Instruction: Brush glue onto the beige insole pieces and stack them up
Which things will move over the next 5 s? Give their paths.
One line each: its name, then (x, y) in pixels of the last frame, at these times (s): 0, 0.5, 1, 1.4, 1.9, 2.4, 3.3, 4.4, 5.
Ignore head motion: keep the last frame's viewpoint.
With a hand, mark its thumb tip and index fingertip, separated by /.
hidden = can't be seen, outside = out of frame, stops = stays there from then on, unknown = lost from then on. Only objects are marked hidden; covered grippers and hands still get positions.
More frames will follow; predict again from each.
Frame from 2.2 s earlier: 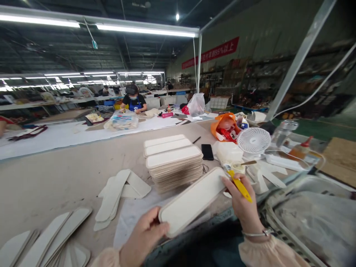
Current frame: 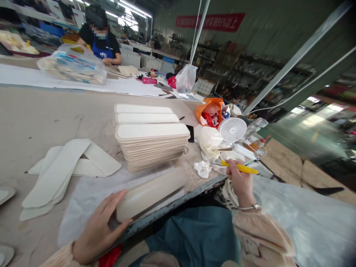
yellow glue brush: hidden (229, 150) (236, 152) (242, 154) (170, 192) (169, 185) (157, 204) (169, 187) (182, 192)

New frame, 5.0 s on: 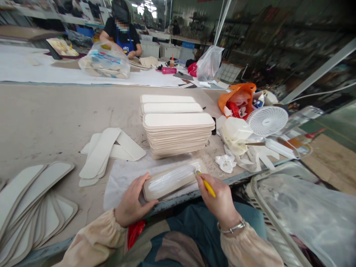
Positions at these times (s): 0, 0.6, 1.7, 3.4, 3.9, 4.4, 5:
yellow glue brush: (205, 183) (196, 184) (200, 188) hidden hidden (231, 185) (216, 164)
white insole liner: (100, 152) (100, 152) (100, 152) (99, 148) (94, 157) (181, 208) (180, 183)
left hand: (155, 199)/(149, 175) (157, 202)/(149, 174) (154, 198)/(149, 177) (98, 166)/(102, 163) (72, 161)/(79, 161) (153, 216)/(156, 220) (152, 193)/(153, 178)
right hand: (199, 181)/(197, 180) (188, 180)/(187, 183) (197, 184)/(194, 181) unknown

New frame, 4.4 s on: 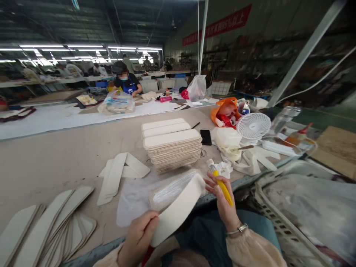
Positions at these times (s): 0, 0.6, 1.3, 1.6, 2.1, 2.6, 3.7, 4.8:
yellow glue brush: (221, 185) (208, 169) (202, 168) (209, 170) (205, 170) (212, 170) (223, 167) (222, 168)
beige insole piece: (172, 190) (172, 190) (172, 190) (172, 190) (172, 190) (178, 185) (194, 195) (194, 201)
white insole liner: (179, 210) (178, 190) (175, 189) (176, 189) (175, 189) (178, 185) (192, 194) (193, 201)
left hand: (156, 218)/(160, 224) (155, 201)/(156, 189) (153, 199)/(153, 189) (153, 198)/(153, 192) (154, 197)/(154, 192) (161, 187)/(162, 176) (183, 198)/(186, 204) (185, 223)/(186, 223)
right hand: (216, 186)/(217, 180) (198, 171)/(205, 166) (194, 169)/(199, 164) (199, 175)/(204, 168) (197, 175)/(201, 169) (201, 171)/(210, 168) (213, 169)/(220, 166) (212, 170)/(220, 167)

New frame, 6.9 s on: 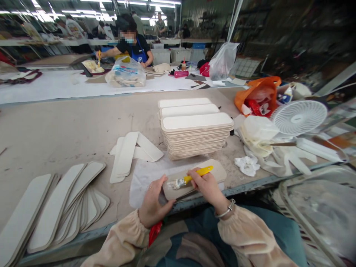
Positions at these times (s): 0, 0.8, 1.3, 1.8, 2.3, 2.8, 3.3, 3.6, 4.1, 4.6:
yellow glue brush: (192, 177) (190, 205) (209, 182) (202, 178) (228, 162) (204, 192) (203, 201) (230, 177) (213, 189) (200, 196)
right hand: (190, 170)/(192, 181) (184, 200)/(183, 202) (204, 177)/(203, 184) (199, 173)/(197, 179) (227, 157)/(226, 168) (202, 185)/(202, 186) (200, 195)/(197, 195) (225, 172)/(222, 178) (211, 184)/(208, 181) (197, 193)/(193, 195)

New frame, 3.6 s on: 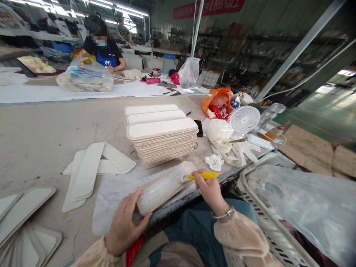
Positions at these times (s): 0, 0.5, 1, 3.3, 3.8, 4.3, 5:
yellow glue brush: (199, 177) (185, 191) (172, 201) hidden hidden (214, 175) (205, 170)
white insole liner: (88, 170) (88, 170) (88, 170) (82, 169) (82, 174) (142, 199) (168, 180)
left hand: (148, 211)/(141, 191) (148, 211)/(142, 192) (148, 213)/(141, 191) (83, 181)/(77, 185) (59, 184)/(69, 181) (108, 231)/(114, 230) (144, 192)/(144, 184)
right hand: (194, 173)/(193, 179) (183, 186)/(181, 184) (169, 199)/(165, 202) unknown

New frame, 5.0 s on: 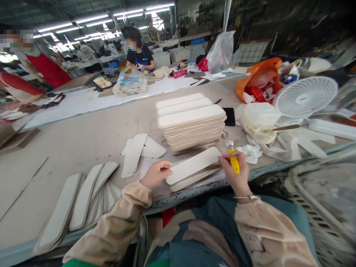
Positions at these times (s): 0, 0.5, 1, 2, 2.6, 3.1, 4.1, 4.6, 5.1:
yellow glue brush: (233, 159) (232, 159) (230, 159) (227, 158) (241, 157) (256, 161) (256, 162) (255, 162) hidden
beige insole piece: (196, 177) (196, 177) (196, 177) (196, 177) (199, 172) (217, 190) (221, 192) (222, 192) (218, 190)
white insole liner: (193, 165) (195, 168) (194, 169) (192, 172) (197, 171) (213, 189) (218, 191) stops
left hand: (172, 172)/(172, 167) (174, 175)/(172, 173) (171, 180)/(169, 173) (172, 180)/(169, 174) (179, 171)/(178, 158) (212, 190)/(210, 187) (216, 217)/(211, 212) (208, 204)/(210, 210) (210, 215)/(210, 215)
right hand: (221, 158)/(230, 154) (220, 159)/(229, 155) (220, 160)/(228, 156) (219, 161)/(223, 156) (226, 159)/(237, 156) (245, 158)/(253, 157) stops

